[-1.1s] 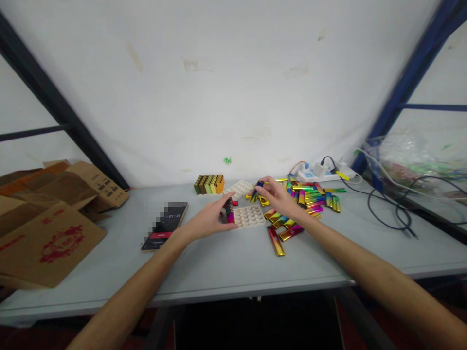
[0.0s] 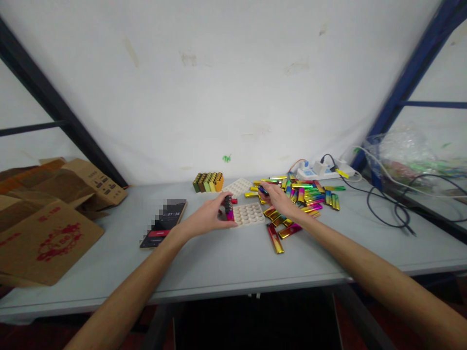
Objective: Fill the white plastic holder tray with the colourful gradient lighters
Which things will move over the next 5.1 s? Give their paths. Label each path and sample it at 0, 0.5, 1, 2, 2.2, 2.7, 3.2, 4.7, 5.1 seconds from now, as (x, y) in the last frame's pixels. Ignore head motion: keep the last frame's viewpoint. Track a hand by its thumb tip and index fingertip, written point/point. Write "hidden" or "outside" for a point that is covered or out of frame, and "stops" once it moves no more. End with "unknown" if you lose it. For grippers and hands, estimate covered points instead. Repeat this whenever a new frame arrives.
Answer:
blue-gold gradient lighter: (263, 192) (253, 190) (237, 204) stops
gold gradient lighter: hidden hidden hidden (263, 198) (264, 196) (265, 195) (263, 181) (263, 194) (258, 190)
right hand: (261, 181)/(264, 197) (249, 192)/(249, 196) (242, 201)/(241, 197) (262, 194)/(258, 195) (261, 196)/(262, 196) (265, 203)/(266, 200) (264, 180)/(259, 181) (260, 190)/(268, 197) (255, 184)/(257, 193)

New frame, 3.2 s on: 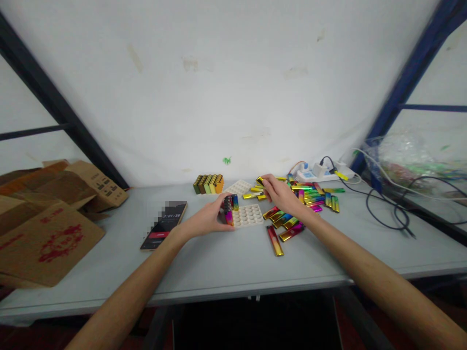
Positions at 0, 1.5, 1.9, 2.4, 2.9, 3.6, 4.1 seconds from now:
gold gradient lighter: (263, 183) (263, 196) (258, 192) (245, 204) (237, 206) stops
right hand: (264, 182)/(259, 183) (260, 192)/(267, 199) (255, 186)/(257, 195) (247, 198)/(251, 207) (238, 204)/(239, 207) (258, 197)/(261, 201) (261, 199)/(260, 199)

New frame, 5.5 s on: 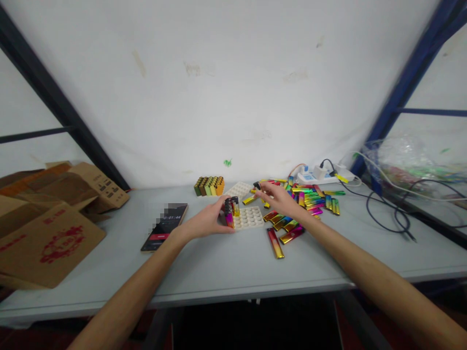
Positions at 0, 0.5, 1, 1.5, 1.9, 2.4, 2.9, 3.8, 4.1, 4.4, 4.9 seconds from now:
yellow-gold gradient lighter: (259, 189) (261, 191) (263, 194) (264, 192) (255, 204) (239, 213) (238, 211) (236, 212) (237, 211) (237, 211) (241, 201)
right hand: (256, 193)/(262, 197) (256, 190)/(269, 199) (260, 192)/(272, 202) (255, 193)/(263, 197) (248, 198)/(256, 204) (237, 211)/(243, 212) (234, 216)/(240, 214) (241, 207)/(234, 202) (238, 205)/(236, 201) (237, 202)/(237, 200) (244, 194)/(246, 189)

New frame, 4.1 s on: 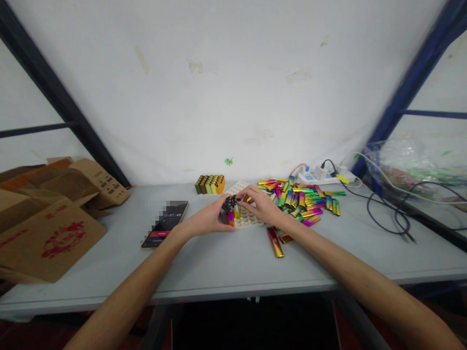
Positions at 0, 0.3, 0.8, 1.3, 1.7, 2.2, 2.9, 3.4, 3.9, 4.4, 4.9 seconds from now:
yellow-gold gradient lighter: (237, 210) (237, 209) (242, 200) (240, 207) (240, 207) (237, 210) stops
gold gradient lighter: hidden hidden hidden hidden hidden hidden (248, 199) (248, 199) (254, 199) (255, 191) (253, 189)
right hand: (239, 203)/(237, 200) (238, 201)/(237, 199) (245, 192)/(246, 188) (241, 200)/(241, 194) (242, 200)/(239, 195) (240, 203)/(235, 200) (252, 195)/(245, 190) (259, 199)/(251, 194) (258, 201)/(262, 202) (258, 193)/(259, 188) (257, 192)/(257, 185)

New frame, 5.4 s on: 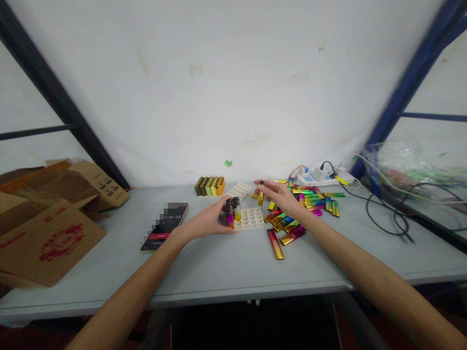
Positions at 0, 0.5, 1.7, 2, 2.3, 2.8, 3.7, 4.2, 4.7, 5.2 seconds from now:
gold gradient lighter: (260, 193) (263, 191) (266, 193) (257, 201) (244, 210) (239, 216) (239, 216) (237, 216) (236, 212) (238, 215)
right hand: (260, 188)/(254, 186) (261, 183)/(260, 196) (261, 182)/(268, 198) (254, 191)/(251, 202) (245, 202)/(253, 213) (240, 214)/(246, 218) (232, 216)/(241, 209) (236, 215)/(241, 207) (233, 221)/(238, 200) (261, 196)/(261, 196)

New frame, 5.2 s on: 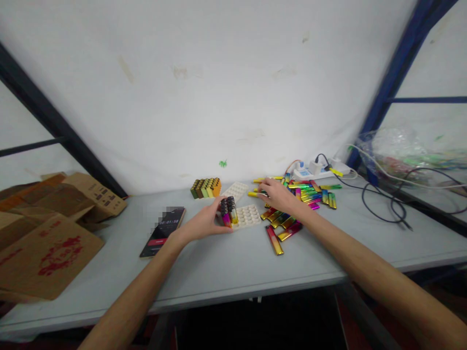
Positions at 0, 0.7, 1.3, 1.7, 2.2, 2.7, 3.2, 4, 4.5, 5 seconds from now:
pink-gold gradient lighter: (256, 194) (257, 189) (260, 194) (257, 190) (258, 192) (257, 200) (236, 216) stops
right hand: (257, 194)/(258, 193) (259, 189)/(260, 186) (254, 187)/(256, 188) (254, 185)/(260, 196) (253, 194)/(264, 199) (246, 197)/(250, 202) (235, 217)/(240, 219) (245, 202)/(255, 209) (264, 193)/(263, 189) (254, 196)/(250, 191)

